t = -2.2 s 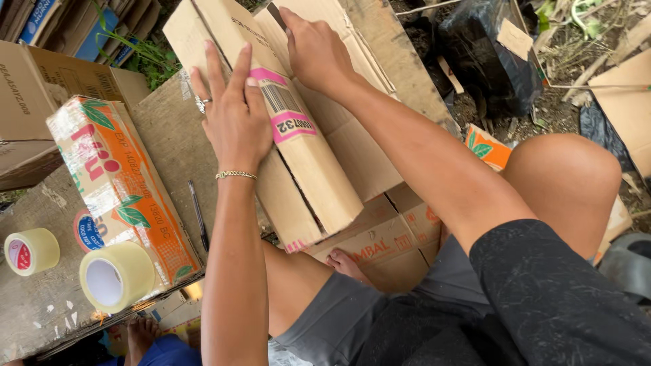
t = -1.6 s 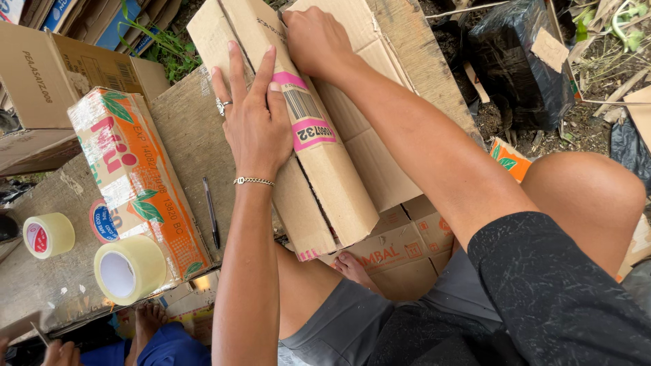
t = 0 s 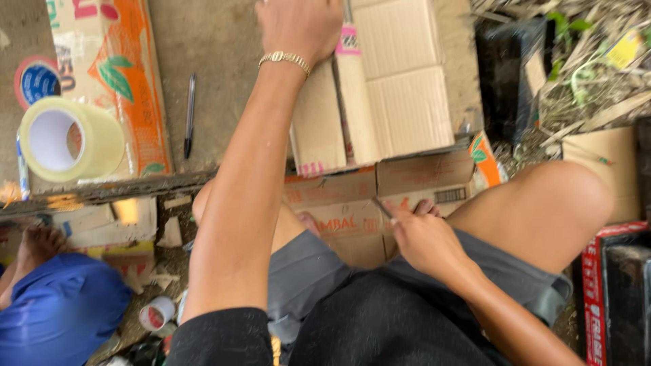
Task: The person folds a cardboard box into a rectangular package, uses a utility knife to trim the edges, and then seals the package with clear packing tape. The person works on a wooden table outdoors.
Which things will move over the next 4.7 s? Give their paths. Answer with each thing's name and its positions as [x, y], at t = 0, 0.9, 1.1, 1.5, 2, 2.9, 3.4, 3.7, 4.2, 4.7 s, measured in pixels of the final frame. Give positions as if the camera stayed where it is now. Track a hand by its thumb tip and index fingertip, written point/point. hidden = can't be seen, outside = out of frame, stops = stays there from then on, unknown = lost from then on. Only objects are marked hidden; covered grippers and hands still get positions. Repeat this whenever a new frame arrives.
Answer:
brown cardboard box with pink print: [346, 61] [344, 44] [335, 45] [330, 49] [322, 48] [334, 51] [333, 45] [329, 41] [315, 27] [328, 31]
flat metal utility knife blade: [384, 208] [459, 59] stops
left hand: outside/[325, 7] outside outside outside [314, 45]/[268, 13] [354, 102]/[291, 55] [353, 97]/[290, 47] [351, 100]/[291, 49] [353, 92]/[285, 47] [348, 77]/[284, 39]
right hand: [397, 218]/[389, 193] [432, 55]/[447, 36] outside [344, 5]/outside [331, 14]/outside [345, 2]/outside [368, 69]/[366, 31] [370, 67]/[367, 44] outside outside

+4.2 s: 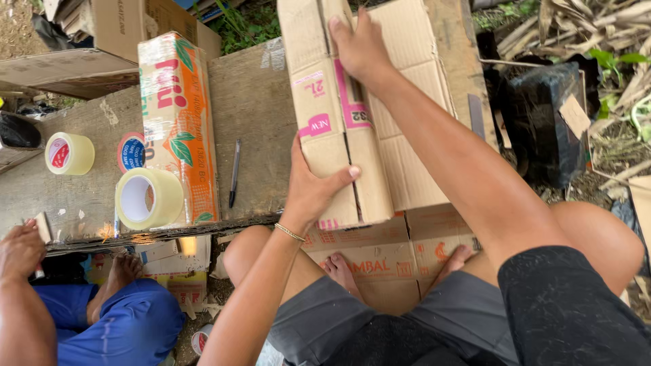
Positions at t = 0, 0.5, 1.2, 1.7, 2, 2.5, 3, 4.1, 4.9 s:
brown cardboard box with pink print: [336, 110] [347, 114] [358, 115] [361, 114] [357, 116] [348, 114] [332, 125] [331, 144] [349, 137]
left hand: [359, 171]/[308, 128] [357, 155]/[309, 119] [339, 59]/[309, 37] [349, 65]/[313, 44] [347, 63]/[314, 47] [334, 94]/[322, 105] [310, 106]/[309, 110] [295, 111]/[315, 106] [329, 117]/[324, 99]
right hand: [334, 17]/[361, 5] [333, 33]/[341, 2] [351, 38]/outside [353, 32]/[371, 16] [369, 68]/[354, 83] [357, 69]/[351, 93] [344, 88]/[351, 112] [362, 90]/[354, 117] [401, 95]/[407, 108]

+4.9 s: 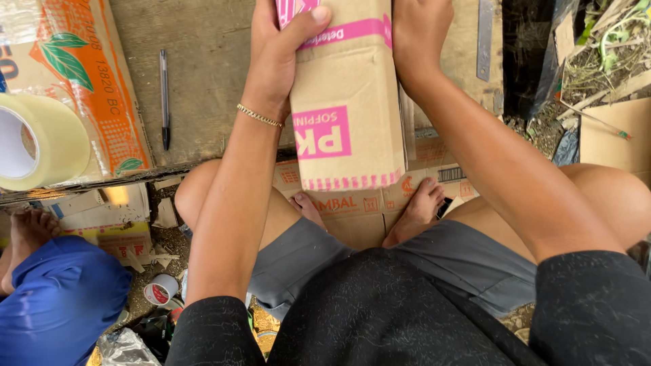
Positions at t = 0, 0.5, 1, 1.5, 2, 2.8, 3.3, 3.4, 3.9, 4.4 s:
brown cardboard box with pink print: [341, 51] [364, 54] [362, 56] [363, 42] [346, 43] [317, 13] [326, 3] [336, 5] [322, 21] [340, 19]
left hand: [320, 12]/outside [351, 3]/[346, 7] [337, 5]/outside [284, 7]/outside [290, 30]/outside outside outside outside outside outside
right hand: outside/[413, 7] [372, 21]/[379, 19] [347, 21]/[354, 23] [359, 20]/[373, 3] [344, 39]/outside [325, 37]/outside [328, 26]/outside [330, 33]/outside [331, 48]/outside [334, 103]/[394, 63]

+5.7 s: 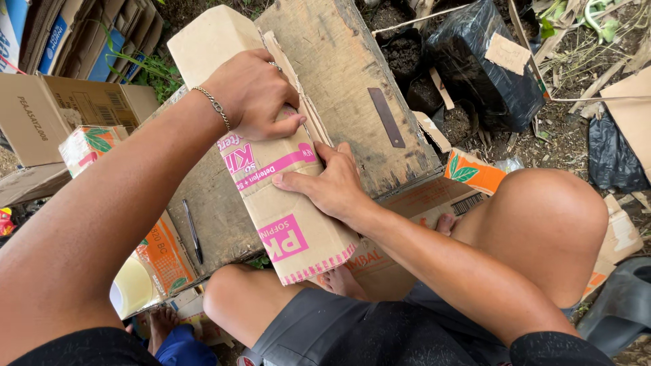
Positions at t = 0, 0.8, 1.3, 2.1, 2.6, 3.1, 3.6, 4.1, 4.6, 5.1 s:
brown cardboard box with pink print: [267, 153] [268, 152] [264, 150] [264, 150] [268, 143] [281, 137] [281, 136] [270, 143] [276, 146] [277, 150]
flat metal utility knife blade: [387, 117] [399, 91] [293, 37] hidden hidden hidden hidden [317, 55] [278, 21] hidden
left hand: [298, 119]/[285, 111] [302, 114]/[287, 109] [293, 120]/[283, 107] [291, 119]/[281, 103] [297, 104]/[286, 94] [304, 92]/[290, 89] [304, 90]/[288, 88] [292, 98]/[280, 92] [291, 112]/[280, 101] [295, 112]/[289, 101]
right hand: [279, 183]/[305, 156] [400, 94]/[405, 88] [298, 55]/[304, 53] [273, 41]/[274, 34] [308, 88]/[297, 84] [357, 185]/[342, 165] [385, 281]/[374, 269] [325, 69]/[319, 43] [288, 28]/[279, 15] [288, 46]/[282, 39]

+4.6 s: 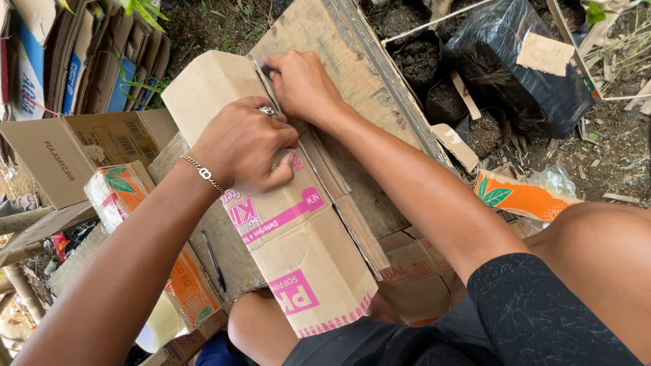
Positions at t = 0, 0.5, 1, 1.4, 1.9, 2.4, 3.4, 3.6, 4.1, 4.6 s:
brown cardboard box with pink print: [273, 198] [274, 200] [286, 190] [292, 185] [289, 179] [297, 177] [284, 186] [285, 181] [279, 181] [286, 178]
flat metal utility knife blade: [265, 69] hidden hidden hidden [412, 180] [380, 170] stops
left hand: [283, 164]/[272, 152] [287, 162]/[282, 149] [286, 140]/[283, 138] [296, 132]/[293, 130] [296, 134]/[285, 138] [305, 130]/[300, 127] [271, 201]/[251, 180] [268, 203]/[248, 178] [250, 194]/[244, 176] [249, 194]/[267, 169]
right hand: [277, 73]/[267, 60] [280, 89]/[273, 82] [352, 196]/[335, 177] [407, 275]/[396, 256] [424, 187]/[429, 179] [302, 164]/[314, 157] [271, 175]/[306, 174] [268, 146]/[316, 151] [267, 145]/[306, 156] [279, 131]/[289, 149]

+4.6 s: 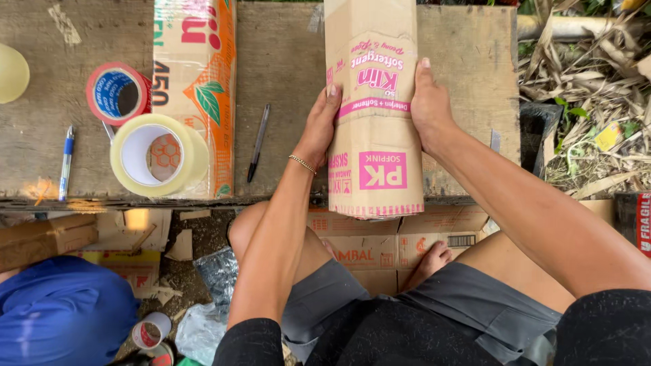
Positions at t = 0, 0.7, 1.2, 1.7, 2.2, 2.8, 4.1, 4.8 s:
brown cardboard box with pink print: [373, 100] [386, 104] [391, 97] [403, 96] [405, 92] [412, 94] [410, 111] [420, 111]
left hand: [333, 85]/[348, 79] [368, 102]/[360, 78] [387, 102]/[363, 70] [401, 102]/[365, 64] [406, 105]/[357, 73] [421, 103]/[361, 72] [412, 163]/[360, 134] [413, 183]/[368, 142]
right hand: [425, 59]/[395, 80] [438, 70]/[408, 82] [434, 77]/[428, 93] [418, 117]/[441, 75] [429, 111]/[429, 84] [378, 19]/outside unknown

